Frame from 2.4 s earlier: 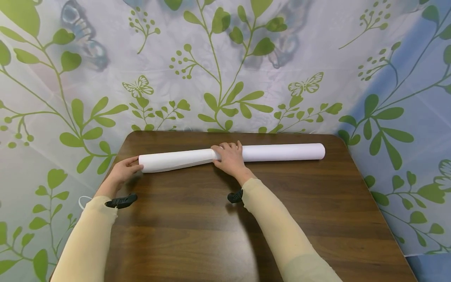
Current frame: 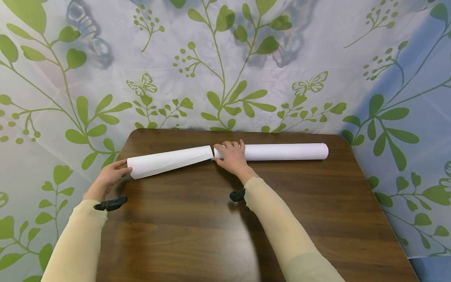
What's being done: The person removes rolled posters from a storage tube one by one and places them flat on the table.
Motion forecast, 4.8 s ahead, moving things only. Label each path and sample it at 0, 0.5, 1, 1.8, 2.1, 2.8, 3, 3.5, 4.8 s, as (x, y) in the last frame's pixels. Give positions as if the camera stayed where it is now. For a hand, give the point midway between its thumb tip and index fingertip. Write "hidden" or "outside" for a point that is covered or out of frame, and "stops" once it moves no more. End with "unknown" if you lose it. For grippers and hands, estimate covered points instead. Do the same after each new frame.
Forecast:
glossy poster with two team photos: (170, 161) (165, 156) (162, 153) (159, 150) (157, 148) (158, 146) (158, 145) (168, 142) (197, 146)
left hand: (131, 163) (126, 162) (127, 163) (125, 161) (123, 159) (123, 154) (123, 152) (128, 151) (154, 153)

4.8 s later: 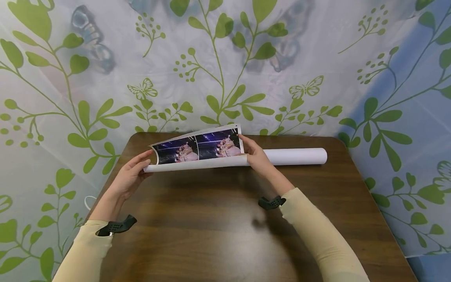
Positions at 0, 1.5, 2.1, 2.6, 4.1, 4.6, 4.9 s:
glossy poster with two team photos: (197, 149) (199, 145) (200, 157) (213, 170) (211, 180) (214, 176) (213, 175)
left hand: (154, 156) (181, 152) (178, 155) (191, 165) (186, 167) (185, 175) (184, 178)
right hand: (242, 145) (236, 153) (240, 163) (239, 164) (239, 166) (243, 163) (243, 162)

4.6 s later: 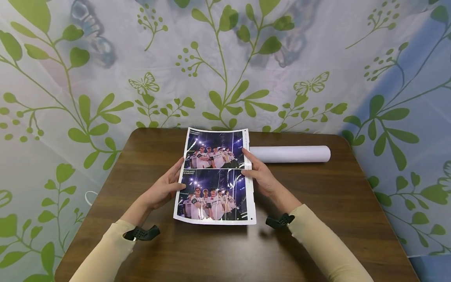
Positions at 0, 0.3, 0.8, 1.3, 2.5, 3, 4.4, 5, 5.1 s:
glossy poster with two team photos: (216, 173) (216, 172) (210, 173) (197, 183) (160, 199) (153, 199) (147, 200) stops
left hand: (187, 171) (186, 175) (182, 175) (169, 188) (136, 202) (128, 199) (123, 200) stops
right hand: (245, 160) (246, 159) (244, 166) (229, 176) (192, 193) (185, 194) (177, 201) unknown

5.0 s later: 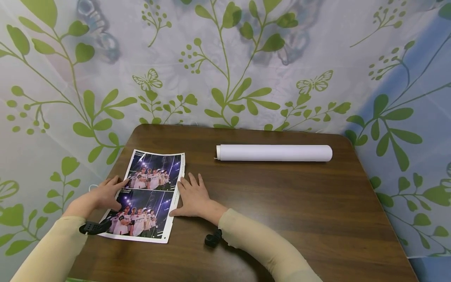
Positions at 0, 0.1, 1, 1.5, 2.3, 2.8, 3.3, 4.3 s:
glossy poster with two team photos: (147, 193) (147, 193) (142, 192) (138, 193) stops
left hand: (125, 195) (124, 194) (127, 187) (127, 177) (144, 163) (159, 158) (173, 159) (200, 154)

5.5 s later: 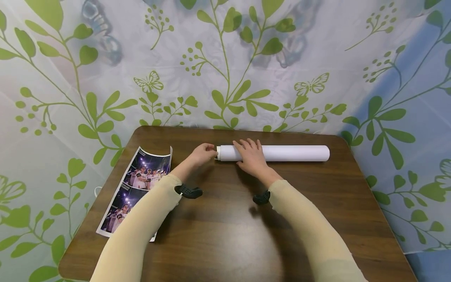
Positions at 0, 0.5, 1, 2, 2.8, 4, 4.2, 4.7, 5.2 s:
left hand: (218, 150) (222, 153) (226, 152) (228, 151) (226, 152) (223, 150) (222, 150) stops
right hand: (238, 152) (235, 152) (238, 150) (239, 148) (239, 148) (239, 147) (238, 148) (226, 147) (223, 148)

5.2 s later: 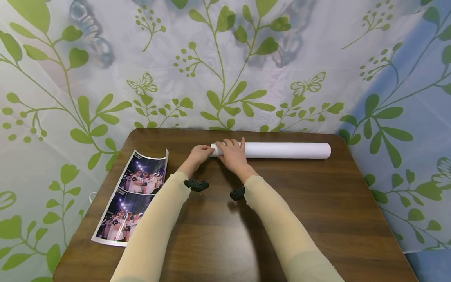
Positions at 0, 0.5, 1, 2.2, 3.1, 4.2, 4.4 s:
left hand: (217, 150) (215, 150) (214, 150) (213, 148) (212, 148) (211, 145) (209, 144)

